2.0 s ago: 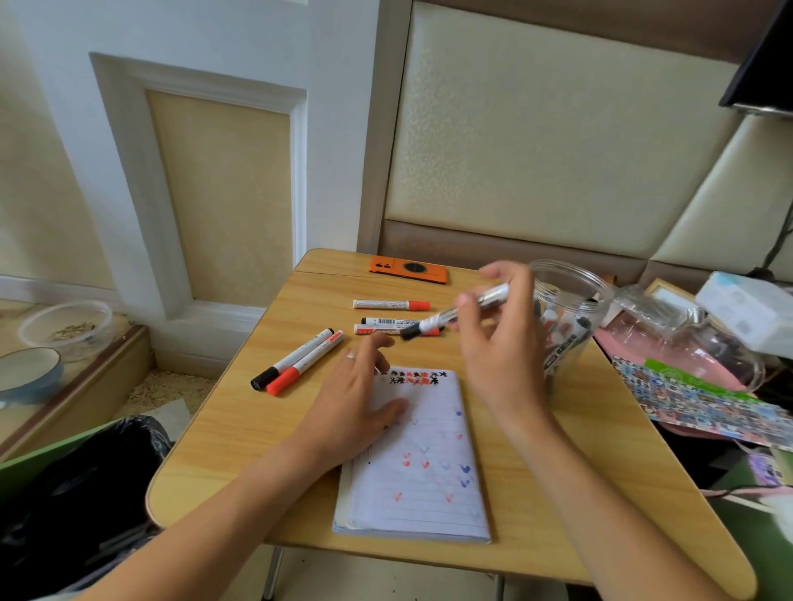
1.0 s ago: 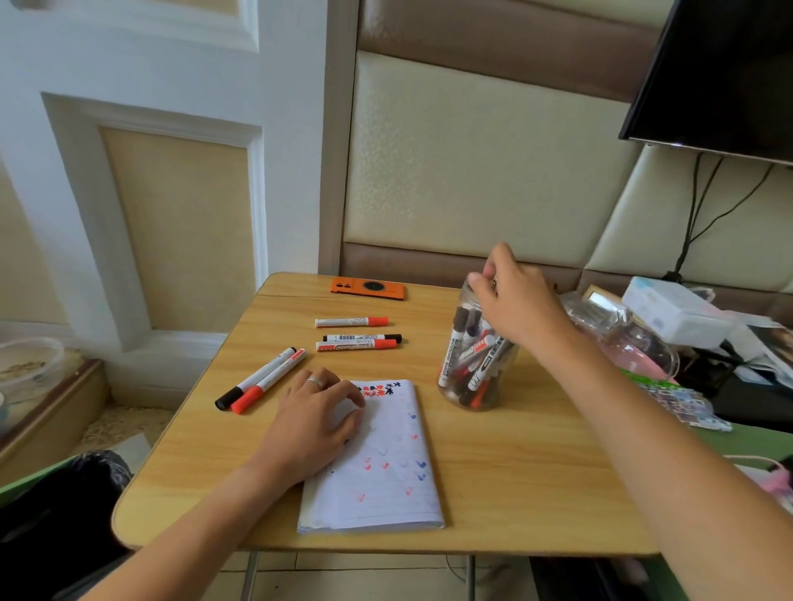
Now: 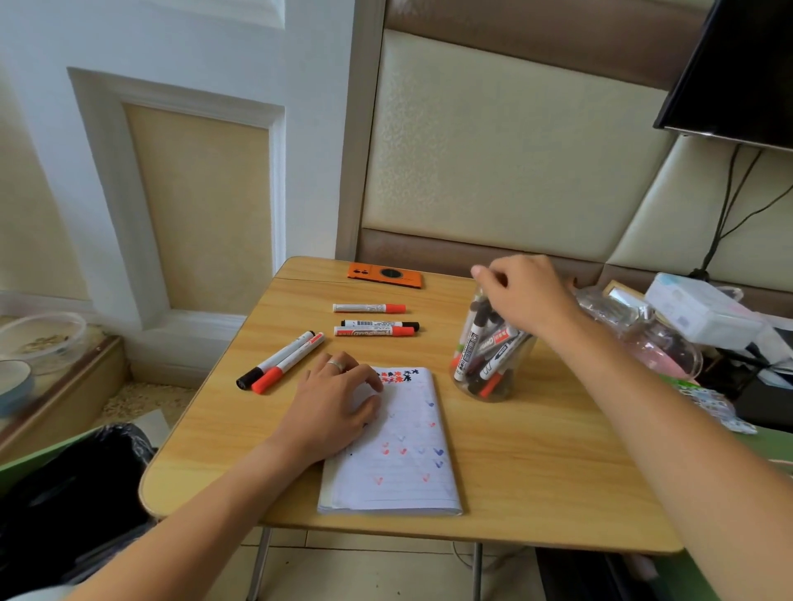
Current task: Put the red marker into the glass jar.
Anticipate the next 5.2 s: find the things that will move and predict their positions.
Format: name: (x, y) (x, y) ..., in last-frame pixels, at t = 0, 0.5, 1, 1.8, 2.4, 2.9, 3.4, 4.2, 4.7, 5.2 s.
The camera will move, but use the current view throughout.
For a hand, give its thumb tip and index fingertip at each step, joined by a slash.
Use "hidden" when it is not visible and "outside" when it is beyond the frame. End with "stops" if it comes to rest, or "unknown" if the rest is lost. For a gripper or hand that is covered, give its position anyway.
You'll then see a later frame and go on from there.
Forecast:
red-capped white marker: (374, 331) (374, 331) (367, 340) (407, 348) (402, 369) (389, 380) (395, 364) (451, 355) (460, 352) (447, 351)
red marker cap: (403, 331) hidden hidden (374, 363) (374, 366) hidden hidden (373, 380) stops
left hand: (379, 396)/(383, 386) (369, 384)/(376, 376) (368, 385)/(373, 377) (370, 366)/(362, 376) (372, 368)/(373, 371) (364, 365)/(361, 382) (356, 347)/(356, 364) (391, 398)/(392, 353) (383, 399)/(410, 383) (384, 399)/(411, 379)
right hand: (480, 263)/(494, 298) (391, 311)/(382, 311) (378, 341)/(380, 333) (401, 342)/(406, 341) (384, 372)/(386, 368) (367, 379)/(377, 380) (381, 359)/(397, 378) (422, 340)/(420, 347) (422, 361)/(426, 366) (415, 365)/(422, 373)

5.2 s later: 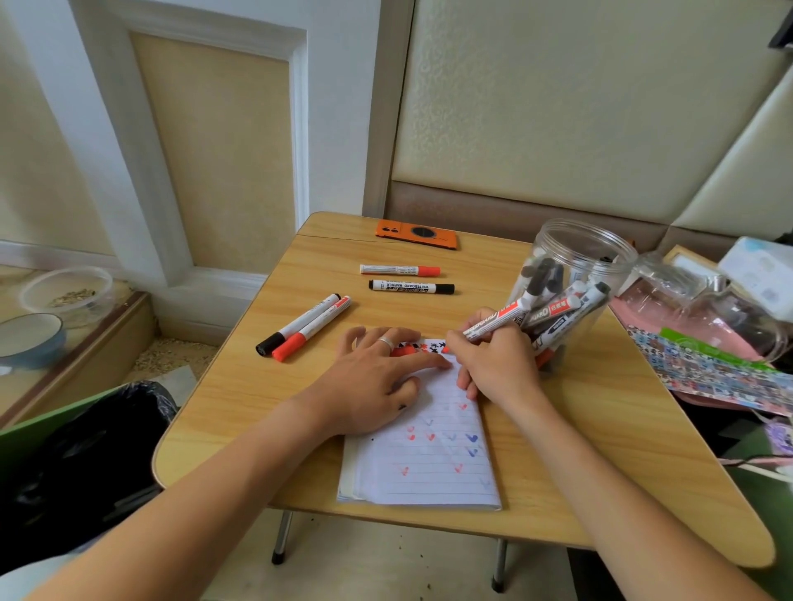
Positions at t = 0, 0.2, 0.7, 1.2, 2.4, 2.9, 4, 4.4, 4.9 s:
red-capped white marker: (492, 322) (493, 322) (493, 321) (487, 321) (477, 329) (458, 333) (416, 342) (413, 342) (477, 276)
red marker cap: (405, 352) (405, 352) (405, 352) (405, 352) (404, 353) (407, 345) (373, 346) (372, 344) (426, 294)
left hand: (417, 373)/(448, 352) (417, 372)/(448, 352) (418, 373)/(449, 355) (417, 375)/(448, 355) (389, 357)/(392, 347) (390, 350)/(398, 344) (408, 345)/(413, 335) (403, 342)/(407, 340) (414, 361)/(400, 311)
right hand: (453, 336)/(461, 346) (456, 339)/(463, 358) (456, 339)/(462, 356) (455, 337)/(460, 362) (433, 329)/(442, 340) (418, 328)/(427, 339) (426, 328)/(434, 338) (421, 327)/(431, 340) (490, 258)/(509, 249)

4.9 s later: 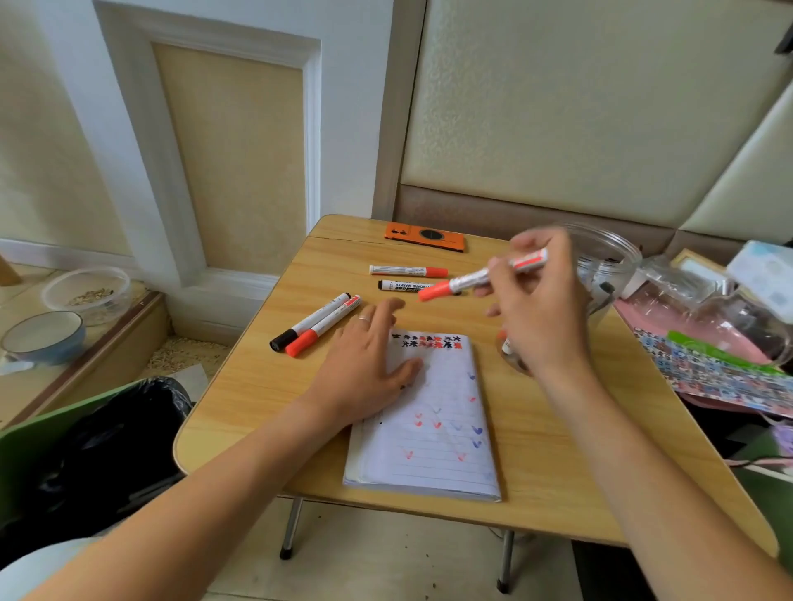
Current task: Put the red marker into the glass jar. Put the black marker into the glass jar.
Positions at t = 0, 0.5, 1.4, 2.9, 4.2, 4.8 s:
red-capped white marker: (483, 275) (616, 196) hidden hidden hidden hidden
black-capped white marker: (411, 286) (411, 286) (411, 286) (438, 321) (411, 362) (417, 348)
red marker cap: (434, 292) (564, 217) hidden hidden hidden hidden
black marker cap: (452, 289) (452, 289) (452, 289) (398, 352) (402, 359) (398, 344)
left hand: (421, 358)/(408, 309) (421, 376)/(417, 331) (419, 373)/(415, 329) (410, 357)/(403, 349) (403, 349)/(390, 368) (399, 339)/(388, 353)
right hand: (497, 257)/(515, 249) (647, 182)/(659, 164) (526, 252)/(561, 269) (428, 326)/(428, 324) (406, 363)/(418, 360) (400, 354)/(413, 334)

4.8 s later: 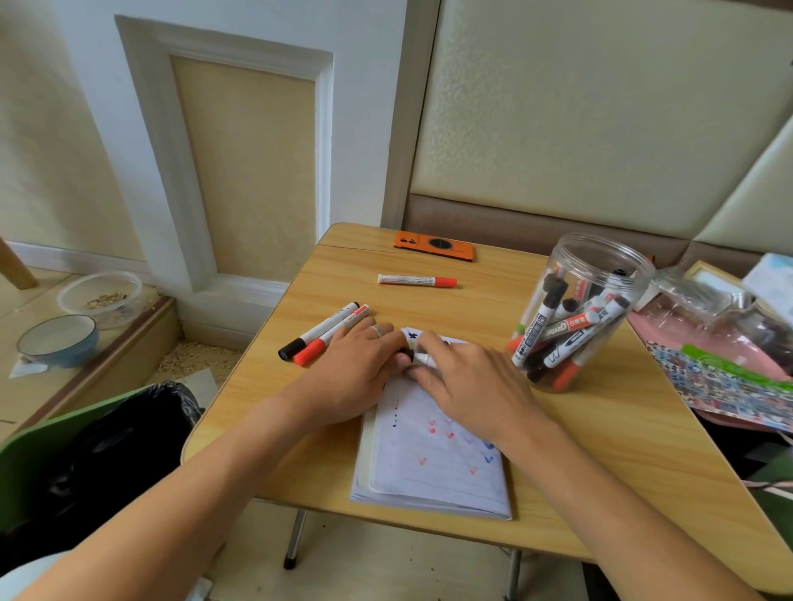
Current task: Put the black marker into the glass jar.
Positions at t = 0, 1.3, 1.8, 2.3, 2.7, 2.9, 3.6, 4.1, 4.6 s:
black-capped white marker: (425, 359) (444, 339) (435, 352) (456, 330) (453, 337) (448, 341) stops
black marker cap: (406, 356) (409, 330) stops
left hand: (407, 351)/(396, 364) (419, 374)/(404, 320) (408, 382)/(395, 346) (419, 401)/(387, 354) (414, 400)/(394, 341) stops
right hand: (408, 366)/(421, 345) (445, 340)/(433, 347) (446, 337)/(429, 317) (419, 330)/(421, 332) (418, 342)/(424, 353) (413, 348)/(423, 358) stops

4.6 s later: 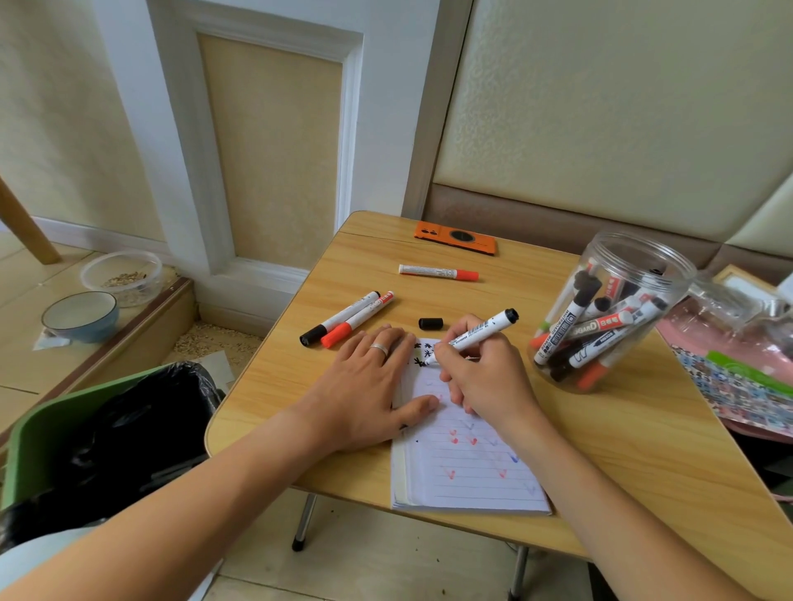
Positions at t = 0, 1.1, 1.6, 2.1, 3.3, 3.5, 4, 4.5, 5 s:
black-capped white marker: (473, 336) (492, 332) (498, 331) (496, 324) (452, 339) (453, 339) (456, 340) (459, 334) (703, 176)
black marker cap: (431, 323) (433, 323) (425, 322) (437, 332) (409, 345) (409, 345) (412, 348) (414, 343) (624, 221)
left hand: (436, 393)/(416, 331) (424, 314)/(431, 300) (414, 316)/(422, 310) (431, 329)/(435, 326) (447, 346)/(452, 334) (445, 345)/(450, 335) (449, 347)/(452, 336) (428, 374)/(413, 322) (434, 374)/(422, 334)
right hand: (439, 343)/(448, 352) (459, 334)/(460, 336) (465, 327)/(465, 324) (461, 323)/(458, 326) (470, 325)/(471, 336) (469, 326)/(471, 337) (474, 329)/(477, 335) (482, 318)/(489, 318) (758, 155)/(784, 114)

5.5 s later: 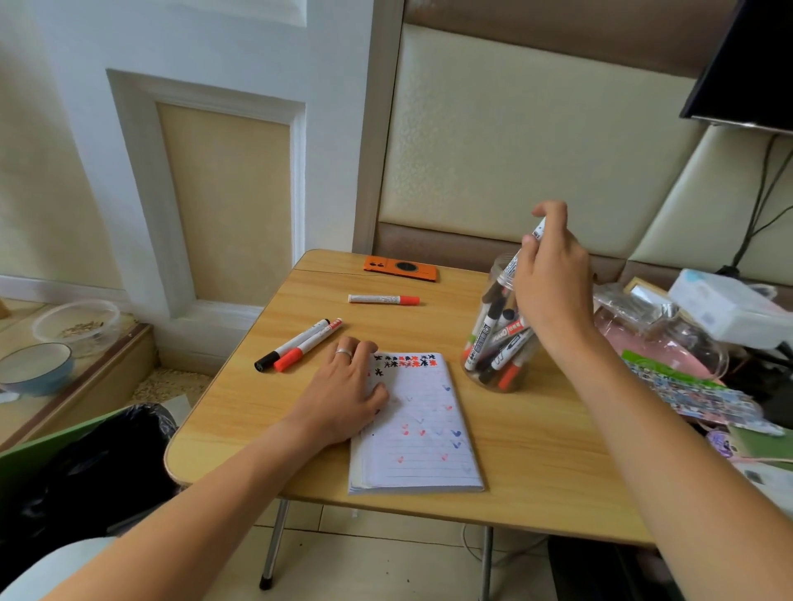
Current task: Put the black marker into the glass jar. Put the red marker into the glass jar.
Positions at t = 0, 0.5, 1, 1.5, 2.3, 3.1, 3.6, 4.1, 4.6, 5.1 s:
black-capped white marker: (519, 257) (495, 293) hidden hidden hidden hidden hidden hidden hidden hidden
slim red-capped white marker: (384, 300) (384, 300) (384, 300) (380, 299) (401, 287) (401, 371) (387, 370) (406, 350) (406, 353) (425, 349)
slim red marker cap: (410, 300) (410, 300) (410, 300) hidden hidden hidden hidden (362, 343) (381, 342) (376, 341)
left hand: (387, 382)/(379, 348) (388, 380)/(379, 350) (389, 379)/(380, 353) (391, 382)/(380, 349) (390, 385)/(383, 344) (385, 363)/(377, 373) (383, 351)/(367, 372) (352, 341)/(363, 341) (369, 333)/(380, 328) (395, 384)/(376, 323)
right hand: (536, 234)/(541, 215) (506, 254)/(511, 272) (491, 260)/(509, 270) (402, 300)/(393, 294) (398, 308)/(403, 306) (388, 375)/(388, 370) (374, 370)/(381, 371) (412, 346)/(409, 356) (411, 349)/(407, 356) (423, 343)/(423, 333)

